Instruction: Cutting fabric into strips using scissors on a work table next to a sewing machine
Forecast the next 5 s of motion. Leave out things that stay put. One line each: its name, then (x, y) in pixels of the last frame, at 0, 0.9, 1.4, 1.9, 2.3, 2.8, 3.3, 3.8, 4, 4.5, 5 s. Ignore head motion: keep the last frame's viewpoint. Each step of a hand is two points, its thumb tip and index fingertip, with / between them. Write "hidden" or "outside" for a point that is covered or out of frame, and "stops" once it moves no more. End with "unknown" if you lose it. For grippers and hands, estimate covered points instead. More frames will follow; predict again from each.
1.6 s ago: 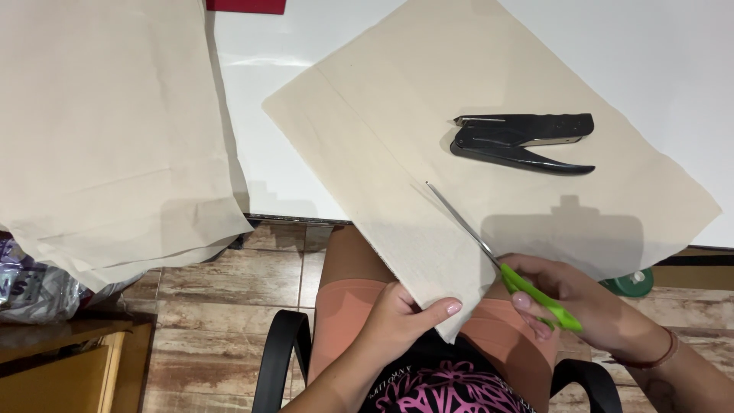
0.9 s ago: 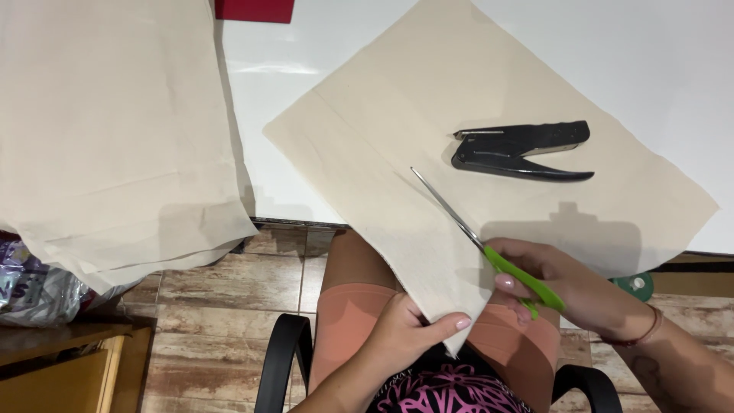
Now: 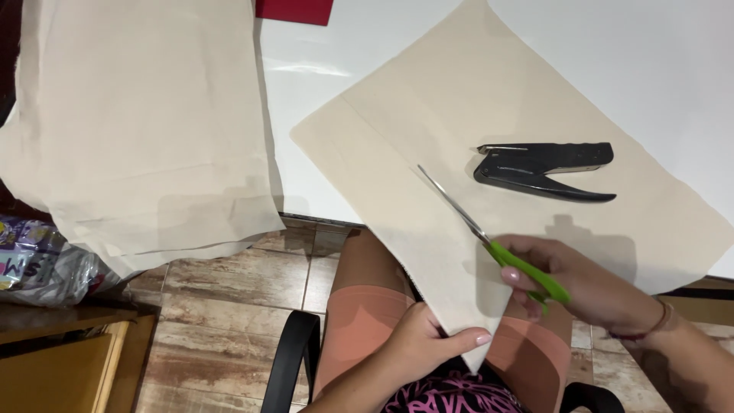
green-handled scissors: (487, 242) (470, 233) (642, 241) (548, 168) (568, 146) (562, 152) (613, 289) (555, 272) (547, 277) (540, 279) (539, 280)
rectangular beige fabric sheet: (499, 166) (494, 168) (484, 168) (495, 179) (546, 189) (544, 179) (552, 183) (553, 187) (545, 192) (537, 193) (533, 194)
black plier stapler: (539, 166) (539, 166) (539, 166) (537, 177) (561, 163) (510, 171) stops
left hand: (483, 337)/(485, 319) (480, 344)/(481, 322) (420, 308)/(417, 279) (443, 283)/(446, 279) (477, 309)/(480, 298) (478, 284)/(479, 260) (480, 288)/(489, 273) (487, 296)/(496, 268) (488, 306)/(495, 278) (487, 311)/(492, 284) (485, 311)/(489, 283)
right hand: (498, 272)/(475, 266) (478, 263)/(468, 267) (641, 280)/(604, 228) (543, 213)/(543, 151) (562, 200)/(571, 128) (571, 212)/(566, 130) (624, 273)/(600, 300) (599, 292)/(542, 270) (586, 298)/(536, 290) (575, 301)/(530, 290) (570, 304)/(529, 291)

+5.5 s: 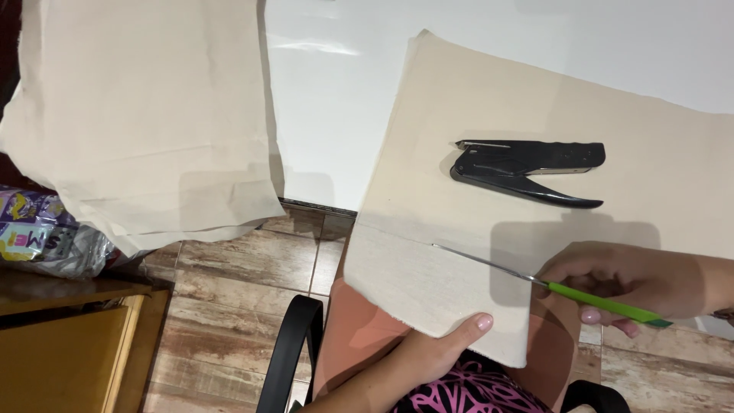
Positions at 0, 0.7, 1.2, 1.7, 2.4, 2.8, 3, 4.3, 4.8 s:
green-handled scissors: (546, 285) (513, 274) (510, 275) (477, 264) (476, 264) (457, 262) (441, 257) (500, 301) (613, 209)
rectangular beige fabric sheet: (546, 192) (540, 194) (533, 193) (522, 194) (518, 193) (520, 195) (518, 194) (558, 182) (613, 188)
black plier stapler: (523, 166) (523, 166) (523, 166) (523, 166) (523, 166) (523, 166) (523, 166) (523, 166) (544, 172)
beige fabric offcut: hidden hidden hidden hidden hidden hidden hidden (429, 336) (688, 205)
left hand: (487, 317)/(494, 283) (490, 327)/(502, 291) (402, 307)/(425, 326) (416, 308)/(422, 271) (416, 311)/(430, 281) (416, 313)/(426, 276) (416, 313)/(425, 276) (435, 365)/(446, 326) (584, 243)/(599, 153)
right hand: (577, 312)/(537, 298) (544, 297)/(505, 273) (536, 300)/(504, 297) (503, 293)/(470, 283) (501, 291)/(466, 281) (483, 290)/(464, 287) (465, 287)/(459, 287) (529, 383)/(477, 305) unknown

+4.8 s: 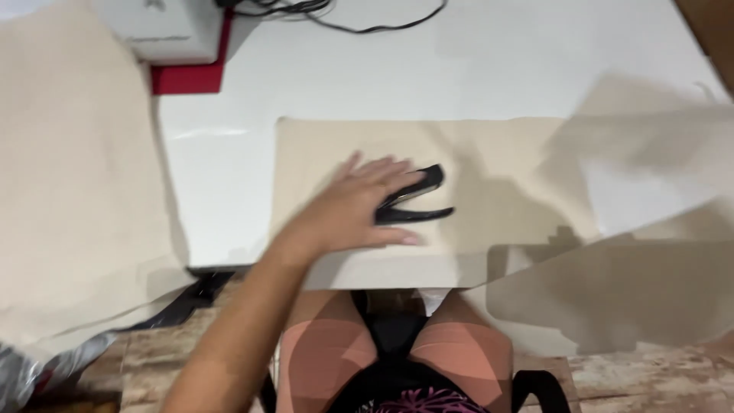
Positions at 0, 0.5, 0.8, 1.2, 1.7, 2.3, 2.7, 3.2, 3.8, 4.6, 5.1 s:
green-handled scissors: (453, 215) (513, 133) (541, 95) (471, 176) (472, 377) (405, 362) (401, 362) (404, 362) (404, 363) (419, 362) (474, 380)
rectangular beige fabric sheet: (434, 201) (401, 154) (392, 150) (394, 154) (389, 171) (383, 189) (383, 191) (381, 190) (379, 189) (384, 187) (388, 181)
black plier stapler: (404, 197) (385, 153) (388, 149) (379, 181) stops
beige fabric offcut: (488, 201) (630, 68) (630, 68) hidden hidden hidden hidden hidden hidden hidden hidden
left hand: (420, 247)/(421, 177) (403, 189)/(363, 136) (402, 173)/(358, 121) (326, 248)/(308, 208) (316, 309)/(346, 315) (335, 320)/(356, 335) (336, 321)/(356, 334) (337, 320)/(355, 334) (340, 320)/(355, 336) (333, 317)/(357, 338) (358, 309)/(346, 327)

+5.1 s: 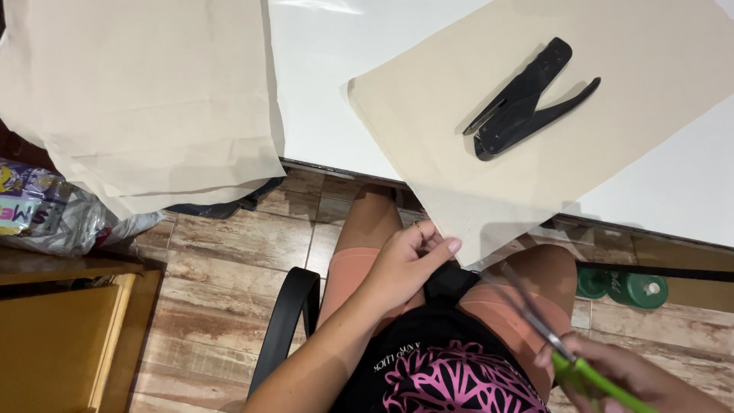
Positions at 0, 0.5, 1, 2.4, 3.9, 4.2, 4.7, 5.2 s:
green-handled scissors: (562, 349) (523, 316) (484, 280) (471, 265) (456, 229) (451, 233) (450, 230) (438, 207)
rectangular beige fabric sheet: (541, 103) (547, 102) (545, 101) (548, 97) (553, 85) (551, 84) stops
left hand: (457, 243)/(439, 258) (453, 258)/(461, 268) (465, 262)/(469, 281) (459, 268)/(457, 280) (452, 269)/(452, 278) stops
right hand: (584, 400)/(540, 350) (538, 353)/(512, 310) (494, 319)/(463, 295) (472, 302)/(461, 286) (453, 258)/(436, 251) (447, 263)/(435, 251) (443, 258)/(430, 251) (441, 235)/(423, 226)

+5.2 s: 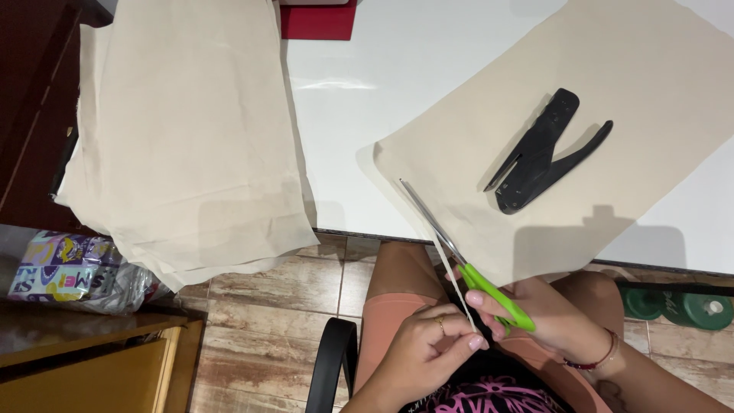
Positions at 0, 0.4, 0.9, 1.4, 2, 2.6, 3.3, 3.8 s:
green-handled scissors: (462, 263) (461, 263) (513, 354) (609, 278) (510, 290) (439, 244) (433, 240) (433, 242)
rectangular beige fabric sheet: (559, 143) (559, 142) (560, 141) (566, 141) (569, 135) (537, 130) (525, 129) (524, 129)
left hand: (481, 337)/(483, 343) (481, 338)/(483, 345) (381, 284)/(377, 307) (439, 224)/(410, 224) (406, 238)/(398, 233) (395, 233)/(399, 226) stops
right hand: (468, 293)/(449, 280) (459, 294)/(448, 286) (544, 390)/(498, 348) (625, 332)/(569, 280) (532, 302)/(484, 310) (449, 263)/(425, 263) (437, 269)/(422, 263) (437, 275)/(421, 264)

